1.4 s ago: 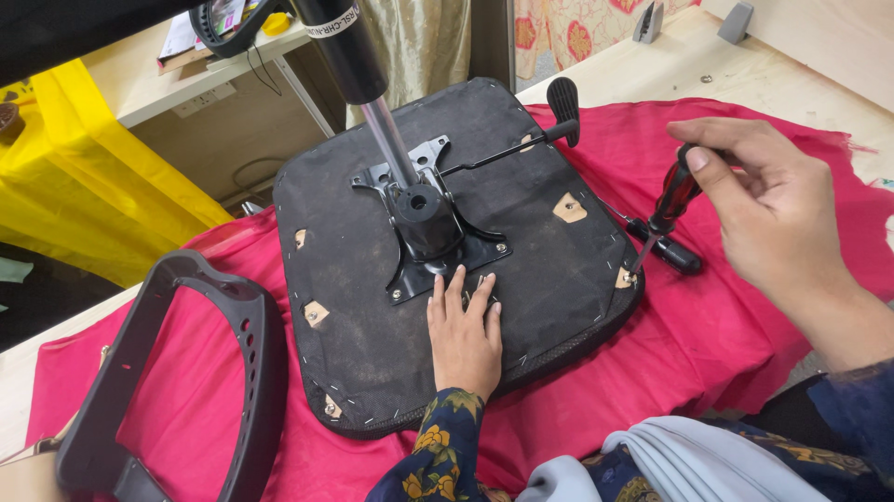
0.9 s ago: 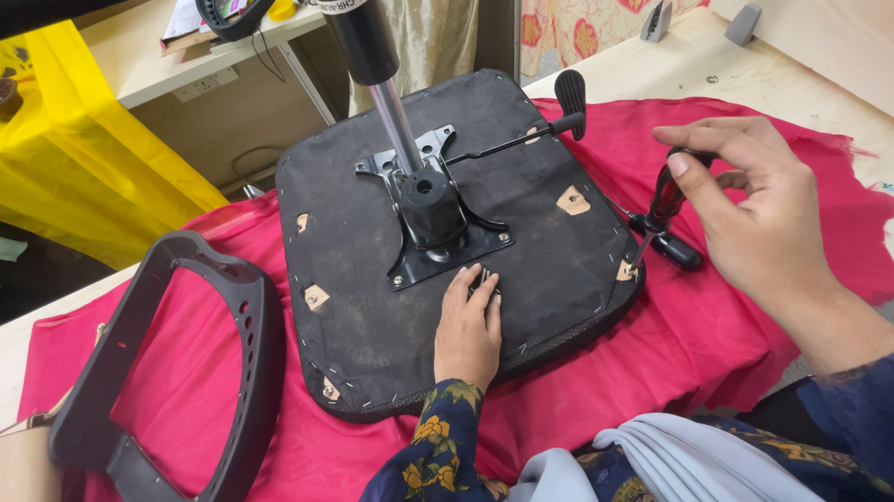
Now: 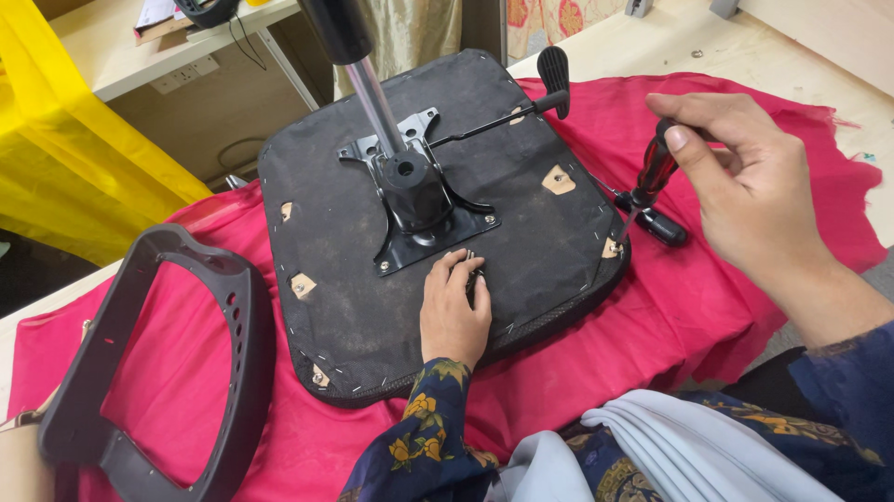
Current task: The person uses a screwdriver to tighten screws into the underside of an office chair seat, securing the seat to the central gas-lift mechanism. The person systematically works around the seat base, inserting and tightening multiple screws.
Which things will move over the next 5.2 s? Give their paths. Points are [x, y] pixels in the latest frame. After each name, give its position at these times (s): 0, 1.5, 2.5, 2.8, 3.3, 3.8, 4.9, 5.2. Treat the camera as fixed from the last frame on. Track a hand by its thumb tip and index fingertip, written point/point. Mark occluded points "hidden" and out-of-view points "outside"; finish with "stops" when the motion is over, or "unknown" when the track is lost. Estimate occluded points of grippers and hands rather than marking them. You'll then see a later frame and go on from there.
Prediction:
right hand: [672, 133]/[658, 102] [684, 136]/[667, 109] [666, 138]/[654, 107] [687, 137]/[670, 103] [686, 134]/[664, 102] [672, 139]/[655, 111] [666, 144]/[651, 121] [649, 143]/[643, 118]

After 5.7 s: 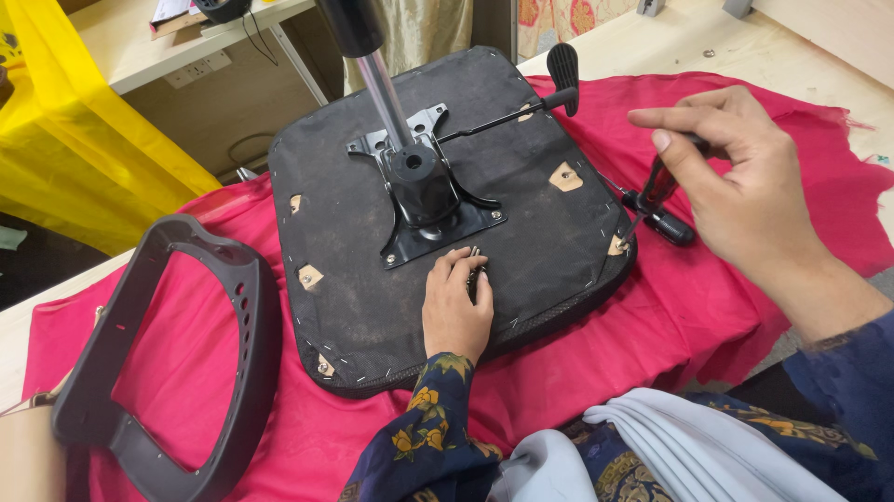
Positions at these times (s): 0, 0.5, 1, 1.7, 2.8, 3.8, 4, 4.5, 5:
red and black screwdriver: [657, 188] [662, 185] [664, 185] [667, 185] [639, 187] [654, 188] [660, 185] [652, 182] [705, 141]
right hand: [658, 135]/[639, 114] [676, 132]/[660, 98] [684, 135]/[674, 93] [702, 128]/[659, 103] [655, 147]/[645, 122] [664, 136]/[649, 112] [696, 143]/[659, 107] [654, 149]/[667, 98] [733, 110]/[778, 105]

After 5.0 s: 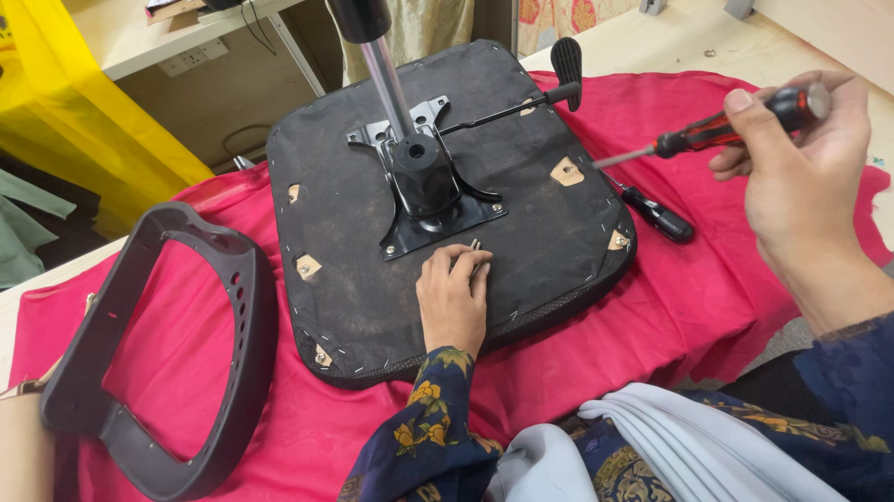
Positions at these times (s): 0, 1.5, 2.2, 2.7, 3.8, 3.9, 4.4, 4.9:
red and black screwdriver: [712, 132] [602, 201] [612, 182] [657, 120] [634, 97] [625, 88] [592, 76] [585, 77]
metal screw: [475, 247] [573, 163] [575, 166] hidden [575, 168] [575, 167] [569, 148] [567, 158]
left hand: [485, 265]/[486, 259] [570, 161]/[573, 149] [575, 167]/[576, 158] [584, 165]/[584, 157] [578, 170]/[576, 163] [580, 174]/[576, 162] [548, 195]/[537, 155] [441, 240]/[395, 215]
right hand: [742, 100]/[788, 96] [600, 222]/[594, 210] [615, 201]/[609, 187] [669, 133]/[677, 114] [651, 61]/[658, 31] [637, 34]/[639, 28] [596, 11]/[598, 30] [581, 11]/[570, 14]

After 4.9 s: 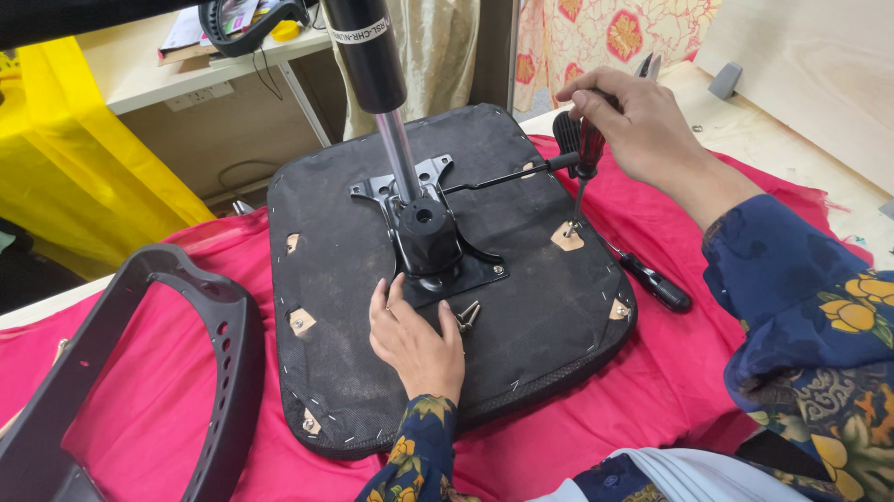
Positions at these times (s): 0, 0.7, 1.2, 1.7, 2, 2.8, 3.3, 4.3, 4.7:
left hand: [442, 303]/[397, 277] [448, 307]/[416, 287] stops
right hand: [585, 99]/[574, 99] [579, 85]/[560, 67] [593, 83]/[575, 68] [584, 90]/[572, 76] [599, 89]/[596, 86] [608, 115]/[601, 82] [609, 108]/[620, 103] [598, 112]/[589, 95] [585, 112]/[570, 102]

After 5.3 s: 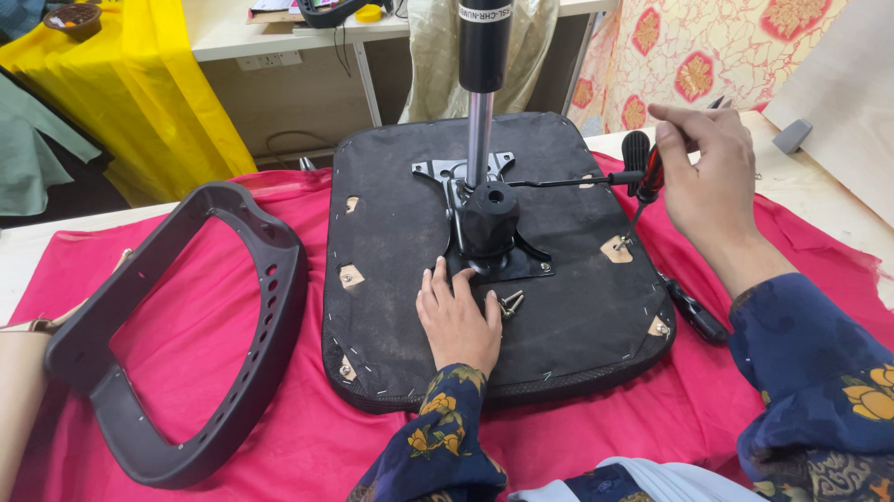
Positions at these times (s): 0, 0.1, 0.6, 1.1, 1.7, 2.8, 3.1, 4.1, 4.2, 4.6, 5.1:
left hand: [491, 294]/[466, 270] [492, 294]/[467, 271] [492, 290]/[468, 274] [514, 304]/[472, 271] [499, 316]/[471, 284] [498, 308]/[473, 302] [490, 304]/[472, 301] stops
right hand: [666, 128]/[656, 111] [677, 126]/[663, 106] [689, 126]/[675, 96] [670, 129]/[662, 107] [655, 128]/[654, 117] [687, 122]/[670, 103] [685, 110]/[664, 91] [663, 116]/[654, 96] [669, 124]/[660, 109] [647, 130]/[640, 116] [649, 125]/[640, 109]

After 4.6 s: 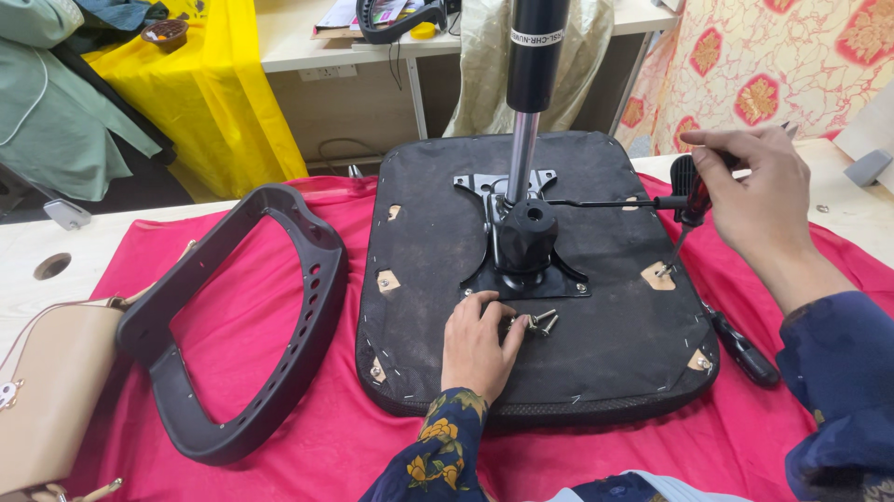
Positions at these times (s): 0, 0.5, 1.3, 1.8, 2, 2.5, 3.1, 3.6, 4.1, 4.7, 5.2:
right hand: [701, 155]/[694, 139] [703, 150]/[695, 133] [715, 161]/[701, 149] [724, 151]/[711, 138] [746, 157]/[724, 129] [738, 149]/[724, 134] [742, 147]/[726, 125] [724, 151]/[713, 131] [708, 155]/[701, 137] [720, 151]/[708, 139] [721, 144]/[700, 126]

